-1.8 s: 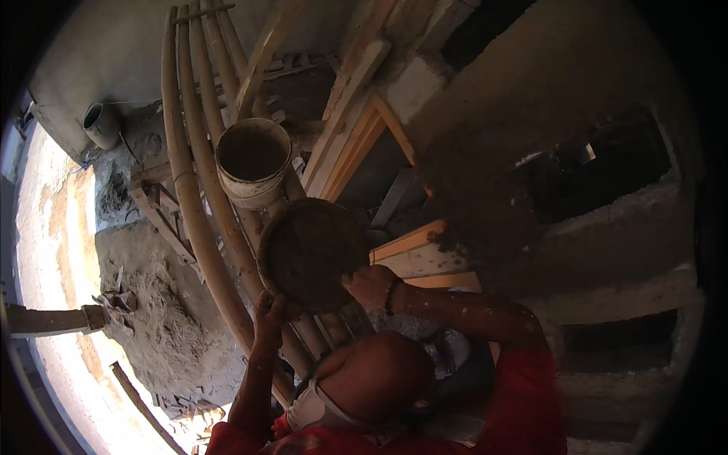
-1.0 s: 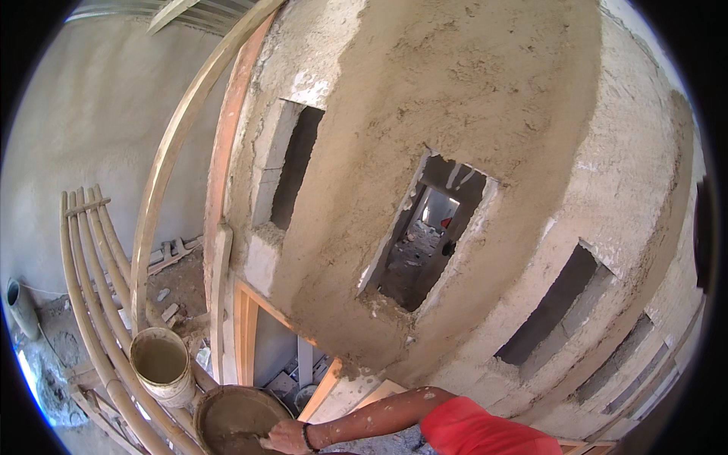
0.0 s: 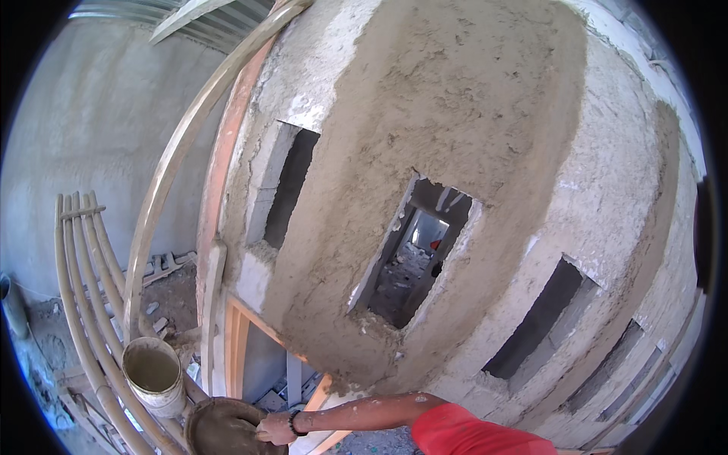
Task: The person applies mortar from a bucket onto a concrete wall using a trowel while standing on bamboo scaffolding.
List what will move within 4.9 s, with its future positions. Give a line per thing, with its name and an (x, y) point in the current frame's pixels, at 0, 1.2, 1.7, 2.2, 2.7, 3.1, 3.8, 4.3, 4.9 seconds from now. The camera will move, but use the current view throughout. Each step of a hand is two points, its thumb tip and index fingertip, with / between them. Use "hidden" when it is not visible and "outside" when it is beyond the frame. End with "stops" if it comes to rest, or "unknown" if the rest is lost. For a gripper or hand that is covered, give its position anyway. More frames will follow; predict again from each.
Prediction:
wooden-handled mortar trowel: (245, 427) (245, 420) (256, 448) (245, 449) (240, 437) (244, 437) (238, 427) (243, 440) (246, 450)
right hand: (268, 440)/(267, 437) (265, 405)/(264, 403) (271, 448)/(277, 446) (270, 447)/(263, 441) (272, 435)/(253, 428) (274, 438)/(260, 435) (269, 419)/(269, 416) (271, 447)/(263, 441) outside/(262, 454)

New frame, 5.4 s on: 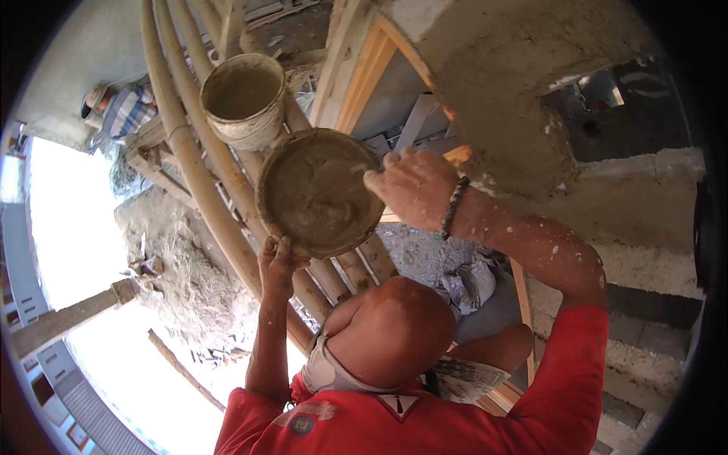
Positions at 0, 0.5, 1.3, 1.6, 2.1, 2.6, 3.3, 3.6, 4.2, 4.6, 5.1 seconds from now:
wooden-handled mortar trowel: (348, 177) (336, 217) (329, 194) (324, 198) (348, 165) (336, 213) (336, 199) (346, 166) (339, 213) (338, 171) (342, 180)
right hand: (388, 189)/(384, 181) (359, 228)/(350, 218) (364, 217)/(349, 202) (355, 222)/(351, 211) (371, 175)/(364, 166) (356, 227)/(348, 213) (366, 220)/(360, 208) (380, 184)/(376, 171) (365, 221)/(360, 210) (386, 192)/(366, 176) (355, 211)/(353, 208)

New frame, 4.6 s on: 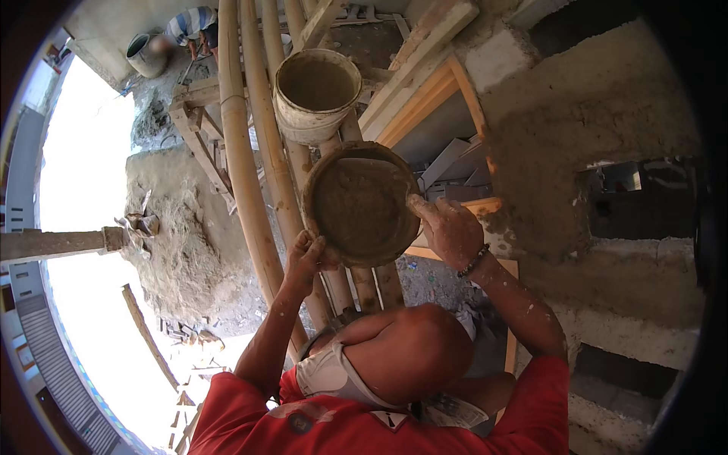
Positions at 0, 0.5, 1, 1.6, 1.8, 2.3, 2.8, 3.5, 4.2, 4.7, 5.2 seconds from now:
wooden-handled mortar trowel: (391, 189) (385, 198) (372, 208) (385, 203) (395, 210) (373, 227) (388, 200) (377, 190) (409, 168) (380, 219) (378, 199)
right hand: (430, 220)/(416, 201) (390, 230)/(387, 227) (414, 241)/(404, 217) (405, 203)/(405, 201) (410, 216)/(407, 214) (396, 242)/(386, 227) (413, 215)/(406, 203) (415, 231)/(403, 209) (434, 191)/(424, 180) (401, 238)/(389, 227) (428, 231)/(412, 208)

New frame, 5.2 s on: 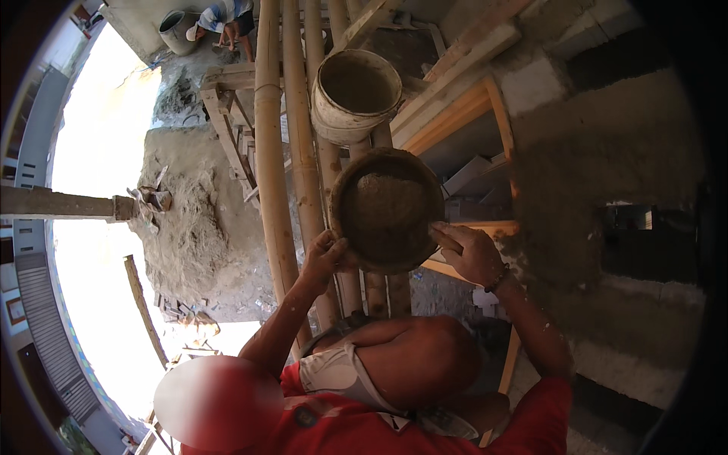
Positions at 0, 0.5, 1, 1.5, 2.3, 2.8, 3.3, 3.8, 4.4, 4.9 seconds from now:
wooden-handled mortar trowel: (400, 208) (409, 225) (409, 203) (386, 236) (397, 221) (415, 214) (395, 235) (411, 207) (406, 231) (519, 294)
left hand: (343, 240)/(342, 244) (342, 238)/(343, 242) (343, 237)/(342, 241) (345, 239)/(344, 242) (334, 238)/(335, 235) (343, 236)/(344, 238) (340, 239)/(343, 239) (341, 239)/(339, 243) (334, 239)/(332, 237) (319, 292)/(307, 286)
right hand: (444, 246)/(433, 221) (437, 247)/(425, 233) (427, 218)/(426, 213) (410, 255)/(401, 235) (402, 249)/(396, 241) (456, 243)/(444, 226) (415, 257)/(406, 239) (445, 240)/(435, 220) (428, 246)/(419, 236) (534, 330)/(527, 306)

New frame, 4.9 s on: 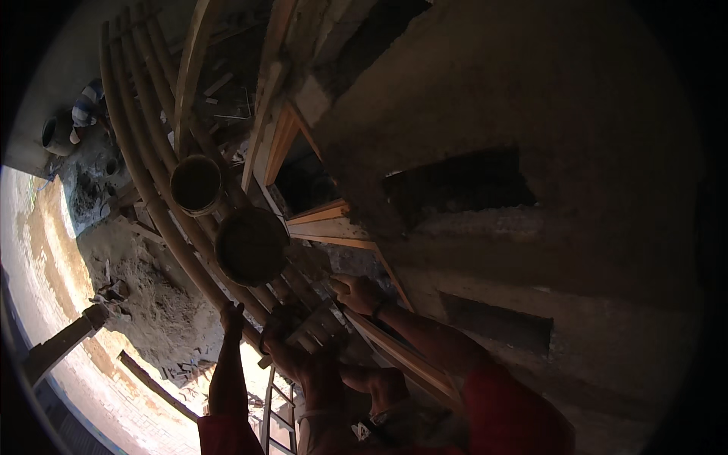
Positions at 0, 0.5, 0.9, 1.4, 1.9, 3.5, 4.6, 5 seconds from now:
wooden-handled mortar trowel: (318, 275) (384, 327) (438, 336) (408, 341) (316, 248) (266, 257) outside hidden
left hand: (241, 307)/(235, 307) (231, 383)/(230, 383) (267, 431)/(261, 429) (283, 425)/(272, 417) (339, 368)/(333, 359) (314, 353)/(310, 348) (333, 355)/(324, 348) (333, 362)/(322, 354)
right hand: (337, 292)/(332, 278) (408, 358)/(406, 342) (455, 367)/(454, 346) (422, 367)/(420, 352) (332, 261)/(333, 252) (273, 274)/(271, 261) (544, 429)/(556, 398) (676, 214)/(669, 187)

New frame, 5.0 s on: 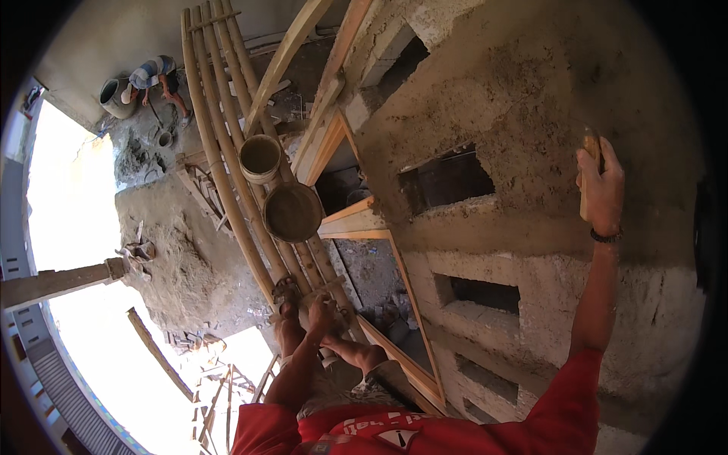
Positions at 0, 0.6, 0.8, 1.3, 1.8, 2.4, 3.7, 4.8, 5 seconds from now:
wooden-handled mortar trowel: (589, 123) (318, 213) (304, 222) (300, 223) (404, 187) (508, 122) (306, 220) (553, 203) (360, 232)
left hand: (335, 302)/(328, 297) (335, 303)/(331, 300) (333, 304)/(331, 301) (331, 302)/(330, 295) (337, 294)/(336, 288) (349, 294)/(345, 290) (340, 299)/(341, 297) (345, 267)/(343, 268) (342, 276)/(339, 275)
right hand: (568, 153)/(570, 142) (330, 223)/(332, 217) (312, 229)/(312, 222) (315, 231)/(317, 224) (460, 228)/(460, 191) (535, 175)/(537, 153) (322, 234)/(323, 224) (543, 227)/(550, 201) (396, 245)/(394, 230)

